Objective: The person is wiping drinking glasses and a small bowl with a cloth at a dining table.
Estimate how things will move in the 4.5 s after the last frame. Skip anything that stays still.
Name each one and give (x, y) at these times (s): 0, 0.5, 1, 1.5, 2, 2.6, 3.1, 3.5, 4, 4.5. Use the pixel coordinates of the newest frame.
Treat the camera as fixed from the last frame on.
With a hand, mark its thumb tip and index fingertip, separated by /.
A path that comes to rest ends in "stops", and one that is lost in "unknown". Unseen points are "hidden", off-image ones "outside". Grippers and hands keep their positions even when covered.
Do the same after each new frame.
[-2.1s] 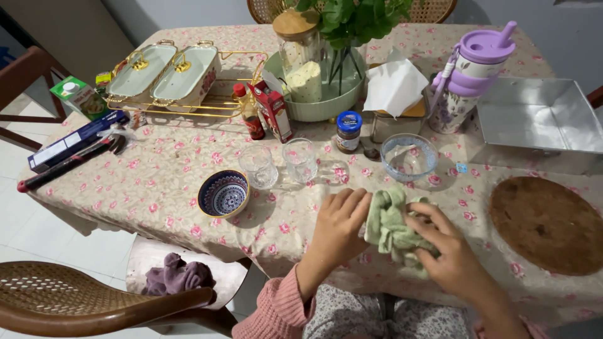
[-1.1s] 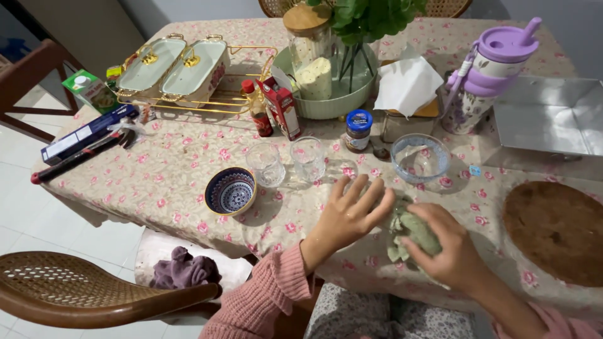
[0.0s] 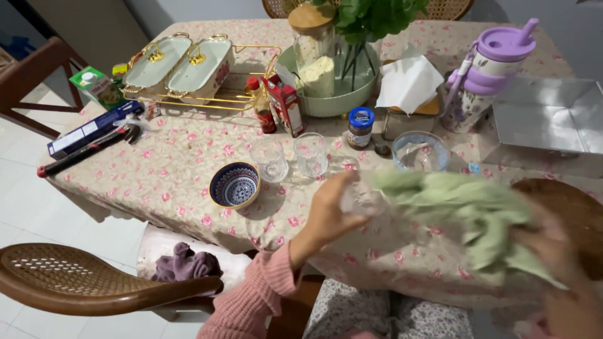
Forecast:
light green cloth: (466, 212) (402, 200) (399, 235) (407, 234) (403, 263) (401, 237) (406, 216) (400, 255) (489, 245) (497, 241)
clear drinking glass: (363, 198) (370, 214) (377, 219) (370, 209) (395, 222) (380, 222) (377, 226) (380, 229) (372, 184) (371, 173)
left hand: (373, 217)/(364, 178) (367, 198)/(384, 201) (376, 217)/(381, 196) (398, 214)/(367, 191) (409, 247)/(392, 202) (404, 246)/(373, 199) (399, 253)/(375, 202) (404, 254)/(377, 205) (390, 197)/(359, 161) (385, 182)/(359, 156)
right hand: (505, 232)/(499, 201) (383, 239)/(405, 206) (409, 224)/(407, 209) (404, 229)/(415, 209) (406, 226)/(408, 209) (419, 216)/(397, 214) (432, 219)/(408, 205) (424, 219)/(400, 215) (544, 249)/(516, 227) (551, 244)/(531, 221)

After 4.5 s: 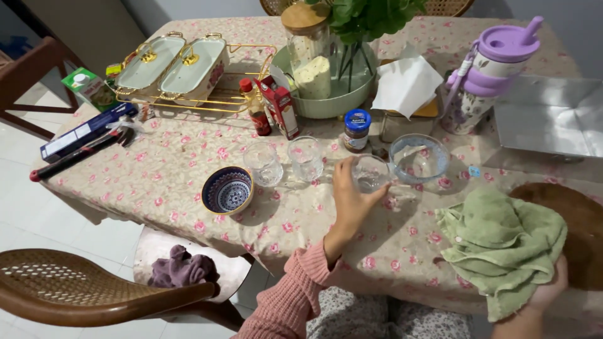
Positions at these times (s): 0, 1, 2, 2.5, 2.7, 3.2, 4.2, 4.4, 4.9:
light green cloth: (499, 245) (495, 244) (420, 244) (418, 261) (431, 254) (441, 251) (437, 257) (428, 258) (432, 244)
clear drinking glass: (306, 158) (309, 166) (387, 248) (391, 249) (400, 251) (397, 244) (389, 251) (390, 249) (403, 233)
left hand: (385, 185)/(358, 158) (326, 171)/(298, 159) (396, 236)/(390, 221) (397, 248)/(390, 217) (411, 251)/(398, 214) (423, 257)/(390, 224) (410, 263)/(377, 220) (408, 266)/(379, 215) (425, 260)/(386, 211)
right hand: (556, 249)/(535, 225) (548, 242)/(523, 225) (418, 253)/(423, 234) (443, 247)/(415, 230) (434, 258)/(430, 235) (431, 259)/(440, 249) (440, 283)/(438, 252) (432, 273)/(434, 246) (426, 248)/(432, 232)

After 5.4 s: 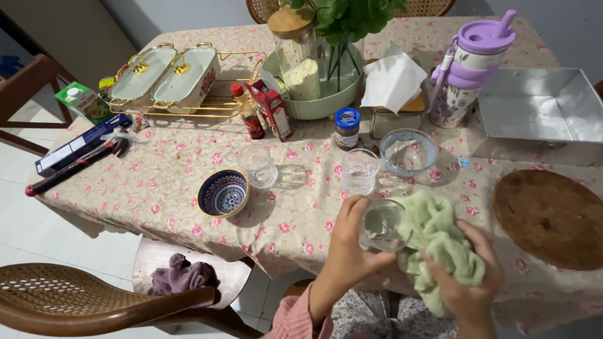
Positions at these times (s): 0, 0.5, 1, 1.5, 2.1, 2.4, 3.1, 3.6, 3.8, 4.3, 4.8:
light green cloth: (436, 245) (406, 240) (403, 248) (414, 245) (416, 240) (403, 234) (407, 247) (407, 243) (403, 241) (451, 222) (417, 231)
clear drinking glass: (383, 227) (381, 224) (384, 232) (387, 235) (381, 234) (384, 235) (386, 230) (385, 233) (384, 230) (358, 222) (381, 235)
left hand: (393, 246)/(369, 199) (378, 239)/(378, 199) (377, 237)/(389, 210) (385, 237)/(388, 210) (383, 257)/(383, 208) (378, 230)/(384, 211) (375, 223)/(385, 207) (377, 228)/(382, 210) (372, 228)/(379, 209) (370, 249)/(351, 200) (390, 252)/(381, 209)
right hand: (427, 253)/(459, 223) (412, 281)/(397, 236) (397, 278)/(397, 237) (419, 256)/(421, 226) (424, 256)/(422, 243) (420, 277)/(399, 240) (410, 267)/(392, 229) (419, 263)/(403, 236) (416, 252)/(392, 215) (486, 219)/(468, 204) (425, 234)/(401, 223)

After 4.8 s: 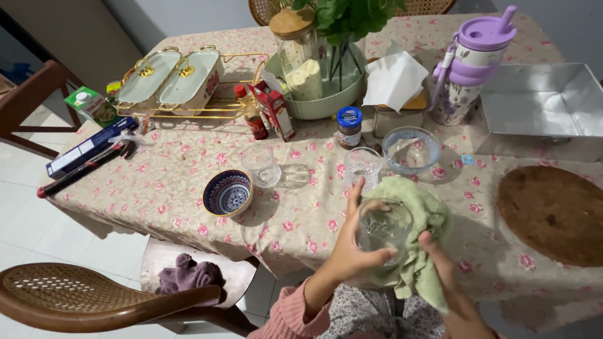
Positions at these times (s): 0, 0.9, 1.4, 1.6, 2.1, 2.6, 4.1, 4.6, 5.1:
light green cloth: (419, 231) (402, 250) (402, 250) (411, 248) (410, 258) (424, 247) (445, 239) stops
clear drinking glass: (383, 235) (375, 227) (375, 219) (385, 230) (391, 237) (394, 237) (316, 152) (317, 159) (317, 159)
clear drinking glass: (261, 167) (261, 167) (261, 167) (261, 167) (261, 167) (261, 167) (261, 167) (256, 164) (269, 183)
left hand: (391, 252)/(382, 209) (396, 234)/(374, 209) (403, 227)/(368, 201) (410, 237)/(381, 211) (410, 255)/(390, 205) (418, 246)/(381, 209) (336, 153)/(303, 143) (276, 163)/(232, 153) (292, 184)/(253, 172)
right hand: (427, 234)/(403, 223) (407, 246)/(411, 228) (404, 244)/(412, 223) (417, 237)/(410, 228) (423, 221)/(402, 216) (428, 226)/(413, 220) (486, 209)/(462, 209) (486, 207)/(463, 206) (485, 208)/(457, 206)

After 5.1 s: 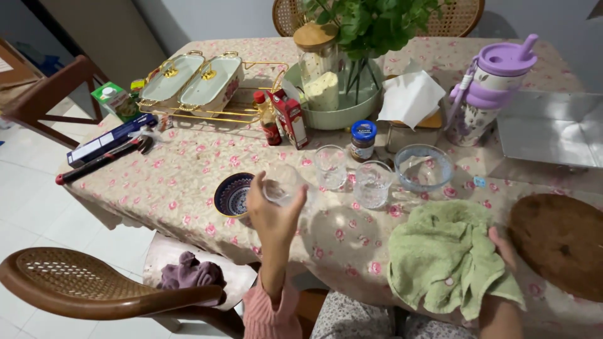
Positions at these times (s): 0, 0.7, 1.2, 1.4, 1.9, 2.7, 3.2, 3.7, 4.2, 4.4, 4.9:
light green cloth: (448, 256) (395, 243) (421, 262) (431, 249) (424, 258) (419, 282) (419, 259) (469, 268) (449, 245) (457, 249) (513, 262)
clear drinking glass: (282, 186) (369, 232) (401, 241) (406, 234) (403, 239) (401, 243) (395, 235) (397, 238) (387, 237) (384, 236) (387, 242)
left hand: (303, 189)/(266, 174) (375, 224)/(374, 214) (398, 231)/(399, 203) (411, 232)/(391, 207) (424, 261)/(403, 219) (410, 258)/(398, 212) (412, 255)/(396, 230) (400, 268)/(384, 217) (394, 261)/(374, 216) (390, 259)/(369, 215) (396, 268)/(374, 221)
right hand: (494, 230)/(466, 226) (389, 262)/(391, 241) (439, 240)/(421, 230) (435, 246)/(436, 237) (428, 251)/(425, 244) (440, 255)/(423, 241) (426, 261)/(425, 237) (480, 278)/(500, 239) (456, 239)/(498, 216) (479, 270)/(508, 248) (589, 297)/(590, 297)

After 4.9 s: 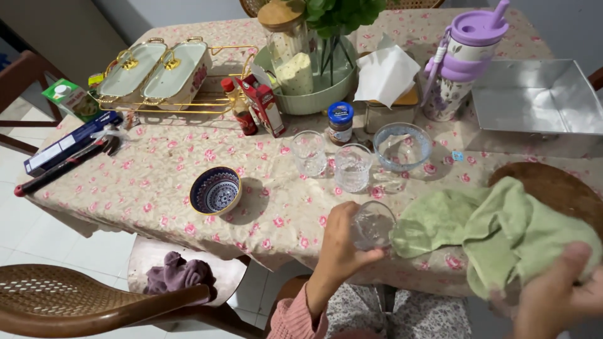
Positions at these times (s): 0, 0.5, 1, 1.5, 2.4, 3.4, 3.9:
light green cloth: (495, 234) (417, 222) (419, 226) (420, 227) (410, 224) (413, 235) (413, 230)
clear drinking glass: (372, 227) (367, 225) (375, 221) (380, 215) (384, 208) (389, 212) (388, 211)
left hand: (382, 251)/(357, 206) (366, 230)/(367, 200) (384, 241)/(374, 195) (379, 233)/(376, 192) (386, 229)/(371, 182) (388, 238)/(379, 193) (387, 232)/(373, 194)
right hand: (567, 261)/(567, 261) (397, 256)/(387, 234) (385, 259)/(391, 229) (399, 241)/(386, 214) (406, 231)/(399, 208) (400, 217)/(405, 205) (415, 230)/(415, 209)

